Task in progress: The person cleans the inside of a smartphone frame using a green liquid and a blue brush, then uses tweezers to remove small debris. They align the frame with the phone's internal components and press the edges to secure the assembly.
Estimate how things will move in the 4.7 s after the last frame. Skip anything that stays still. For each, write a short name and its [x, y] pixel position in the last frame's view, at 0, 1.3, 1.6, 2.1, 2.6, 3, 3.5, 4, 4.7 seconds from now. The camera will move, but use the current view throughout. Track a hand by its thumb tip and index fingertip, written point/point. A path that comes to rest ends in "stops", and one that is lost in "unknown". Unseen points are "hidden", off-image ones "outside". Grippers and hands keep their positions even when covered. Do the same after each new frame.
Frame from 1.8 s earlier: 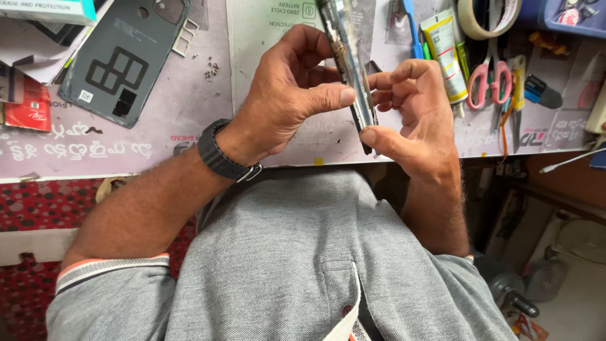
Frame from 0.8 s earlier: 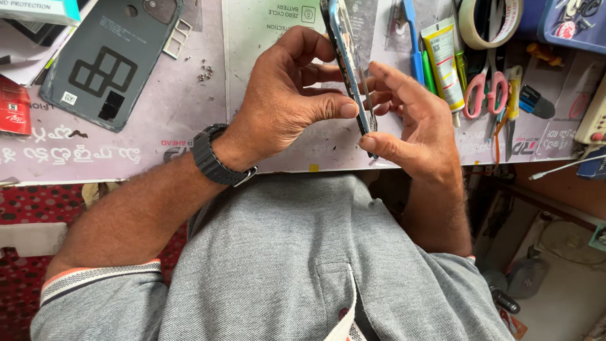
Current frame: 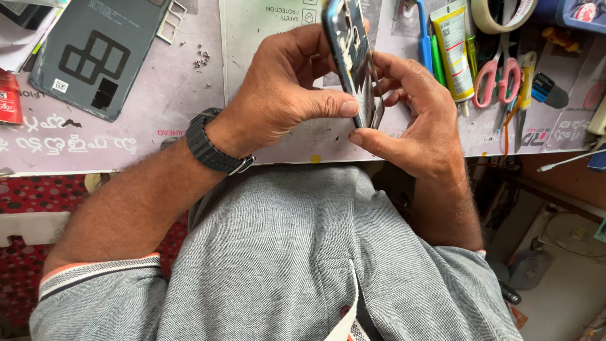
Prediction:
blue-edged phone frame: [354, 59] [352, 41] [361, 39] [354, 44] [348, 41] [346, 40] [337, 56] [334, 60] [314, 92]
phone body with exposed battery: [348, 61] [352, 43] [359, 41] [352, 45] [347, 43] [345, 42] [337, 58] [334, 64] [314, 84]
left hand: [351, 114]/[356, 58] [337, 73]/[331, 43] [346, 88]/[342, 43] [317, 82]/[318, 63] [291, 62]/[289, 67] [285, 46]/[277, 60] [275, 44]/[280, 50] [271, 50]/[260, 38] [266, 109]/[260, 78]
right hand: [352, 137]/[375, 55] [385, 106]/[414, 34] [387, 105]/[410, 33] [374, 107]/[401, 37] [371, 106]/[399, 36] [369, 105]/[399, 34] [376, 108]/[387, 36] [365, 100]/[399, 49] [365, 85]/[370, 65]

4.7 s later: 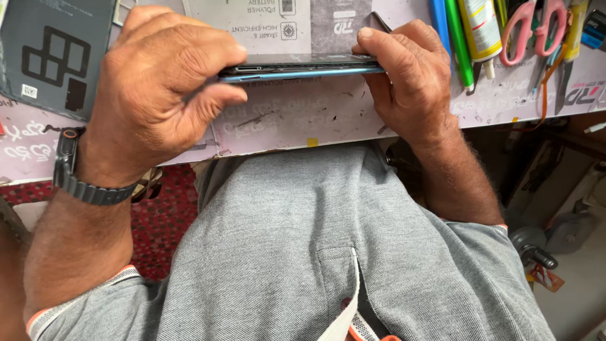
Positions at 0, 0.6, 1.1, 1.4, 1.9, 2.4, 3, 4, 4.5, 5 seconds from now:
blue-edged phone frame: [298, 72] [302, 67] [300, 66] [296, 68] [281, 71] [277, 70] [278, 74] [280, 47] [271, 52] [278, 39]
phone body with exposed battery: [298, 63] [303, 55] [300, 55] [296, 57] [280, 59] [275, 61] [275, 66] [280, 47] [271, 52] [279, 41]
left hand: [242, 98]/[230, 62] [234, 79]/[230, 55] [236, 78]/[230, 59] [235, 78]/[229, 59] [237, 82]/[232, 65] [227, 85]/[221, 60] [232, 89]/[221, 68] [206, 36]/[200, 50] [210, 36]/[213, 34] [233, 38]/outside
right hand: [363, 56]/[365, 33] [360, 79]/[369, 43] [361, 72]/[365, 49] [359, 70]/[366, 51] [315, 75]/[327, 61] [314, 81]/[326, 54] [311, 84]/[325, 57] [290, 127]/[287, 63] [276, 103]/[260, 54] [300, 83]/[301, 13]

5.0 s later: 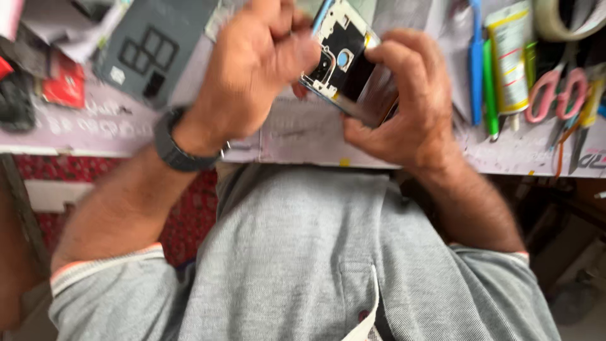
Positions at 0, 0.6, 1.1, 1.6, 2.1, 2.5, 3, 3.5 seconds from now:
blue-edged phone frame: [352, 68] [347, 44] [356, 64] [349, 60] [354, 63] [349, 62] [352, 63] [365, 52]
phone body with exposed battery: [352, 70] [347, 47] [356, 66] [349, 63] [354, 65] [349, 64] [352, 65] [363, 54]
dark metal tweezers: [451, 107] [451, 107] [451, 107] [451, 107] [461, 89] [489, 76] [464, 58] hidden
left hand: [322, 62]/[318, 23] [337, 16]/outside [350, 42]/[386, 13] [348, 43]/[389, 8] [351, 39]/[390, 14] [334, 5]/[392, 11] outside/[394, 14] [342, 16]/outside
right hand: [353, 107]/[377, 51] [315, 112]/[380, 35] [395, 37]/[423, 7] [457, 48]/[486, 23] [461, 105]/[469, 81] [455, 77]/[483, 63] [430, 64]/[462, 48] [453, 83]/[452, 68]

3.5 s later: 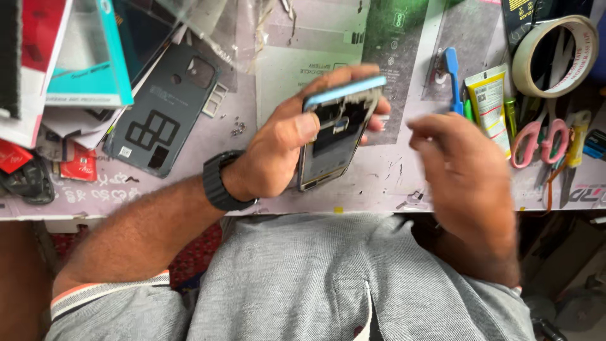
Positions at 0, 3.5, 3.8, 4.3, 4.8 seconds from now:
blue-edged phone frame: [337, 134] [330, 112] [324, 102] [319, 109] [319, 110]
phone body with exposed battery: [336, 136] hidden [308, 112] stops
right hand: [426, 145]/[425, 131] [329, 158]/[369, 98] [325, 167]/[365, 94] [323, 174]/[360, 104] [320, 175]/[360, 105]

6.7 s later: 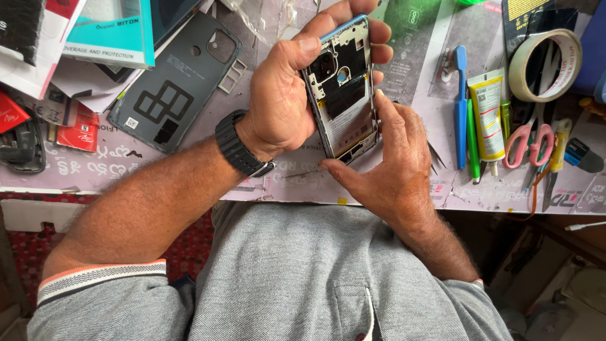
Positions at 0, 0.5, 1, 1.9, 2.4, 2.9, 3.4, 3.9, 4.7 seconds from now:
blue-edged phone frame: [343, 91] [342, 90] [342, 91] [341, 87] [340, 87] [381, 75] [412, 65] [438, 57] [438, 57]
left hand: [310, 47]/[362, 12] [310, 44]/[363, 12] [310, 46]/[366, 11] [303, 36]/[352, 27] [264, 10]/[353, 26] [257, 11]/[346, 22] [256, 19]/[364, 4] [265, 54]/[378, 12] [340, 92]/[378, 9]
right hand: [326, 163]/[379, 93] [326, 163]/[379, 92] [325, 162]/[379, 93] [323, 164]/[380, 92] [329, 162]/[382, 91] [351, 145]/[418, 87] [366, 138]/[438, 82] [379, 130]/[458, 79] [379, 131]/[458, 79]

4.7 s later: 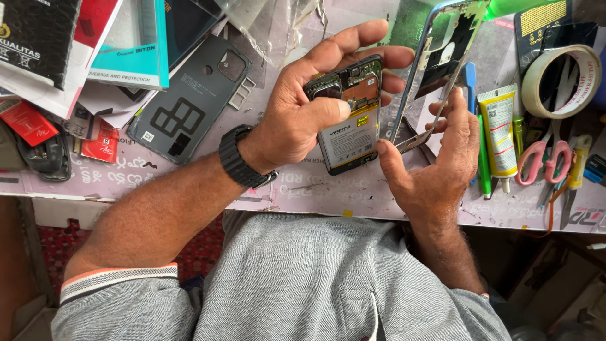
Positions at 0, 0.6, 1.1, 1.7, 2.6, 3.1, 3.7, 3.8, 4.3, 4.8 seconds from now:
blue-edged phone frame: [437, 74] [434, 77] [411, 101] [343, 114] [343, 111] stops
left hand: [341, 108]/[376, 32] [332, 94]/[369, 29] [299, 60]/[359, 37] [270, 58]/[359, 43] [323, 88]/[362, 43] [317, 73]/[359, 44] [314, 61]/[365, 32] [314, 62]/[365, 32] [314, 67]/[365, 33] [314, 64]/[364, 41]
right hand: [382, 143]/[458, 95] [388, 141]/[459, 96] [370, 161]/[440, 112] [332, 174]/[386, 118] [328, 173]/[379, 113] [323, 175]/[379, 114] [323, 177]/[380, 116] [323, 177]/[379, 116] [316, 172]/[376, 107] [299, 158]/[368, 72]

